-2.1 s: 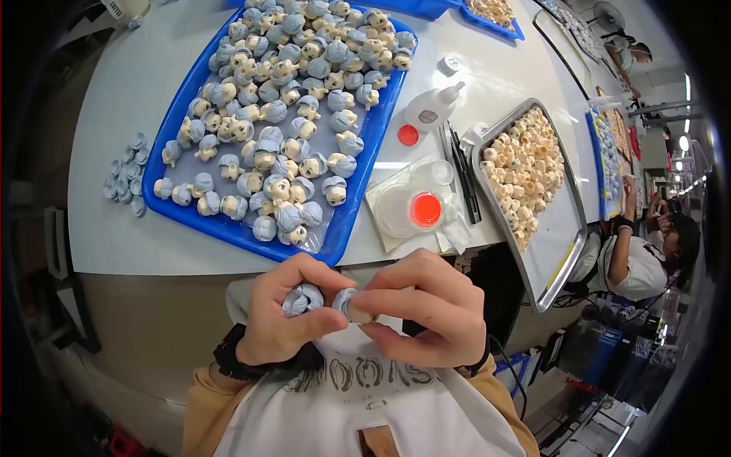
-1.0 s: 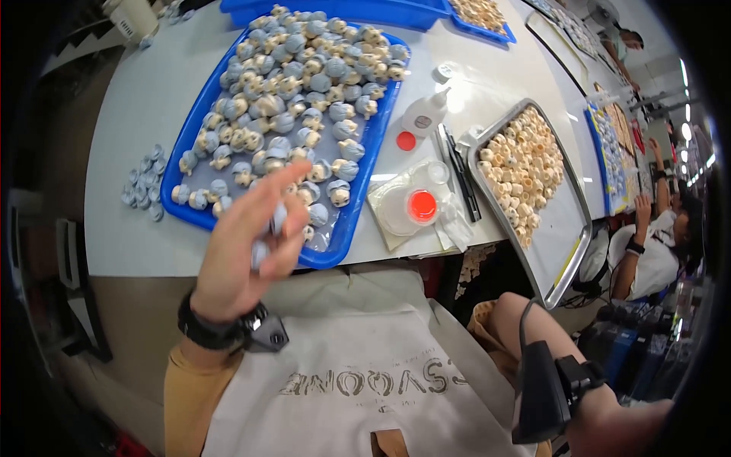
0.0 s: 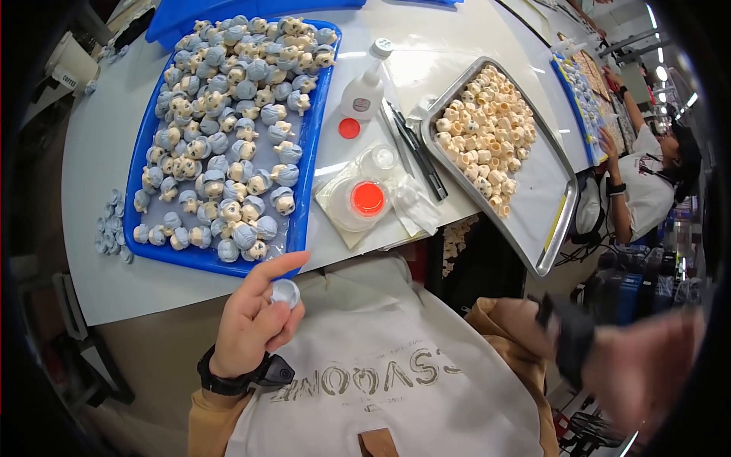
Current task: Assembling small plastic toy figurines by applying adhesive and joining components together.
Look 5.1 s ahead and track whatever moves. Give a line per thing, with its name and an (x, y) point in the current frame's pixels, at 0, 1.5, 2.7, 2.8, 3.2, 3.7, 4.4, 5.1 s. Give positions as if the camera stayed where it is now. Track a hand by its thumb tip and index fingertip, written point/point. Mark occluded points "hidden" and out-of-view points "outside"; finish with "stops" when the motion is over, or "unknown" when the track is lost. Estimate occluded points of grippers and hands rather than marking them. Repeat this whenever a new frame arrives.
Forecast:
cream doll head: hidden (398, 204) (340, 302) (333, 297) (334, 304) (328, 323) hidden hidden
light blue doll hair piece: (284, 294) (320, 312) (321, 292) (320, 296) (323, 306) (320, 328) (294, 294) (248, 254)
light blue doll hair piece: hidden (287, 323) (282, 309) (281, 310) (285, 314) (281, 323) (262, 329) (248, 289)
left hand: (292, 301)/(307, 264) (313, 336)/(339, 293) (322, 313)/(318, 260) (317, 313)/(314, 270) (315, 310)/(317, 273) (314, 329)/(325, 313) (285, 283)/(303, 287) (221, 249)/(267, 228)

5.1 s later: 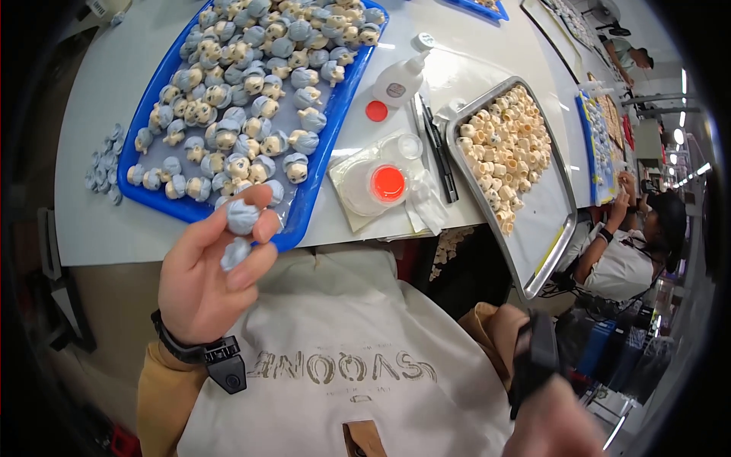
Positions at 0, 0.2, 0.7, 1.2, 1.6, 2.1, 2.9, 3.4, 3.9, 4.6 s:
cream doll head: hidden hidden (526, 229) (341, 268) (332, 281) (409, 186) (413, 196) (334, 283) (335, 287) hidden
light blue doll hair piece: (242, 216) (232, 264) (289, 284) (321, 299) (320, 302) (304, 292) (306, 264) (317, 281) (329, 293) hidden
light blue doll hair piece: (235, 254) (224, 286) (257, 282) (289, 298) (288, 301) (266, 285) (270, 267) (275, 279) (278, 288) (273, 264)
left hand: (214, 206)/(267, 192) (199, 259)/(257, 241) (280, 296)/(308, 263) (318, 318)/(341, 291) (313, 318)/(334, 290) (303, 307)/(309, 266) (290, 276)/(310, 242) (317, 301)/(317, 253) (320, 285)/(323, 241) (278, 267)/(298, 217)

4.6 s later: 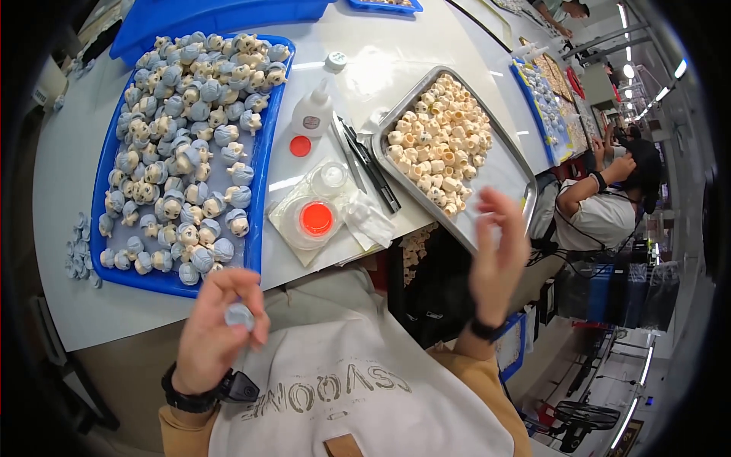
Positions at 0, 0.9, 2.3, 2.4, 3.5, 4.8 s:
cream doll head: hidden (458, 255) (336, 221) (335, 221) (286, 323) hidden
light blue doll hair piece: (239, 316) (289, 339) (277, 335) (274, 332) (277, 328) hidden
left hand: (243, 319)/(251, 269) (277, 345)/(295, 315) (268, 346)/(280, 316) (266, 343)/(278, 312) (272, 339)/(262, 276) (158, 332)/(82, 264)
right hand: (478, 217)/(487, 191) (449, 263)/(449, 233) (344, 231)/(341, 209) (344, 232)/(341, 210) (281, 343)/(281, 306) unknown

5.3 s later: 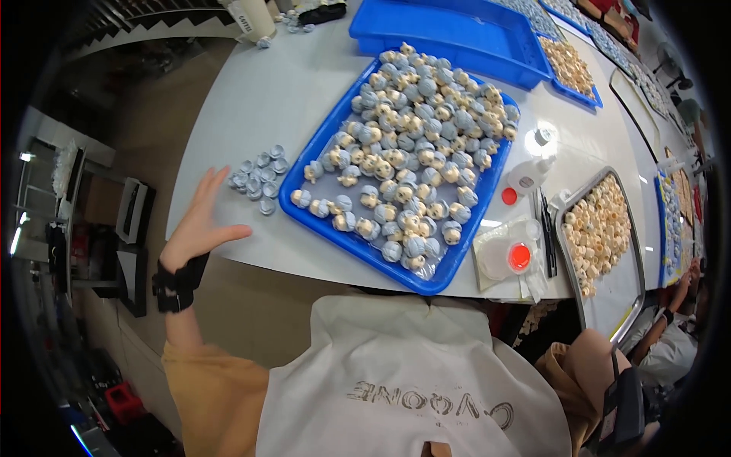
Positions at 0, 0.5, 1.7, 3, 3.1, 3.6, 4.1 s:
cream doll head: hidden hidden hidden hidden hidden (622, 295) (473, 344)
light blue doll hair piece: hidden hidden hidden (205, 282) (276, 300) (437, 335) (453, 343)
pair of light blue doll hair pieces: hidden hidden hidden (191, 276) (278, 316) (420, 328) (432, 335)
left hand: (243, 225)/(226, 165) (298, 204)/(307, 148) (267, 232)/(241, 188) (200, 245)/(211, 260) (270, 264)/(280, 296) (441, 356)/(456, 337) (459, 361)/(465, 332)

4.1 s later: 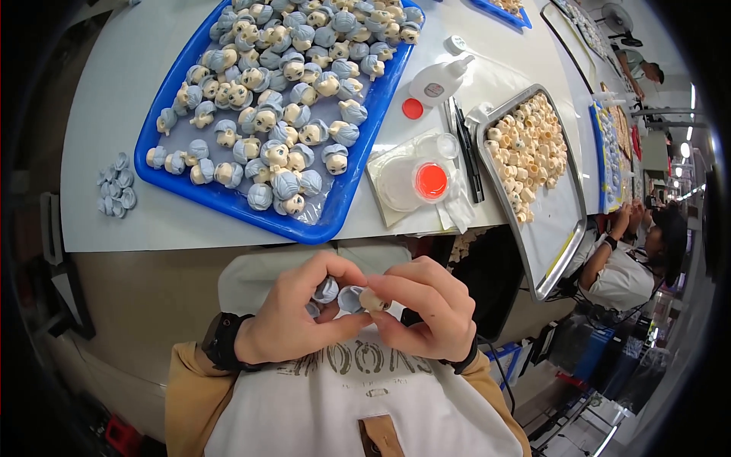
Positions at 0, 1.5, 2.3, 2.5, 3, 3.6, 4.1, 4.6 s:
cream doll head: (373, 299) (446, 185) (449, 191) (454, 194) (362, 281) (347, 273) (284, 107) (284, 107)
light blue doll hair piece: (351, 300) (347, 293) (339, 284) (336, 277) (345, 278) (335, 273) (298, 110) (298, 110)
pair of light blue doll hair pieces: (321, 296) (308, 293) (297, 285) (294, 278) (297, 279) (309, 271) (277, 273) (230, 271)
left hand: (366, 320)/(361, 284) (347, 315)/(361, 281) (335, 306)/(344, 261) (333, 297)/(339, 254) (344, 297)/(342, 250) (329, 272)/(327, 221) (273, 252)/(318, 219) (292, 289)/(275, 235)
right hand: (380, 308)/(372, 284) (449, 199)/(454, 175) (453, 205)/(460, 182) (451, 212)/(464, 190) (367, 297)/(364, 265) (359, 311)/(376, 248) (531, 221)/(535, 210) (539, 230)/(546, 213)

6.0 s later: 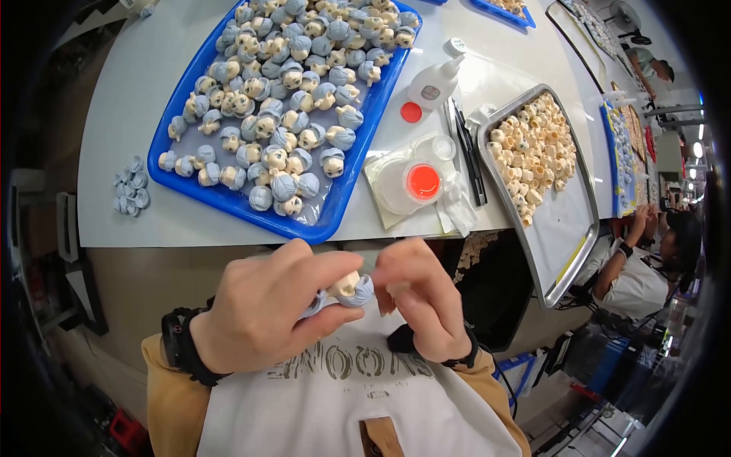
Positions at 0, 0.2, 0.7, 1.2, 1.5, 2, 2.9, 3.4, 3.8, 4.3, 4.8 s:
cream doll head: (346, 283) (349, 297) (362, 308) (339, 306) (340, 304) (340, 304) (195, 93) (200, 90) stops
cream doll head: hidden (380, 293) hidden hidden hidden (389, 317) (364, 301) (368, 295) (403, 268) (435, 190) (438, 198)
light blue doll hair piece: (359, 294) (358, 307) (372, 320) (355, 312) (358, 306) (357, 307) (204, 95) stops
pair of light blue doll hair pieces: (314, 304) (321, 318) (297, 310) (303, 299) (309, 307) (307, 308) (322, 307) (330, 306) (333, 286) (306, 286) (315, 275)
left hand: (348, 303)/(344, 254) (352, 321)/(354, 273) (347, 343)/(342, 278) (346, 319)/(333, 301) (349, 319)/(330, 306) (346, 321)/(330, 308) (206, 125)/(199, 93) (360, 329)/(369, 297) (341, 306)/(360, 269) (324, 308)/(325, 262) (326, 290)/(334, 251)
right hand: (397, 304)/(383, 279) (359, 316)/(342, 285) (356, 328)/(354, 288) (351, 320)/(350, 279) (352, 322)/(352, 278) (350, 324)/(347, 279) (367, 309)/(348, 269) (351, 313)/(364, 286) (411, 271)/(410, 242) (446, 203)/(441, 175) (445, 210)/(447, 188)

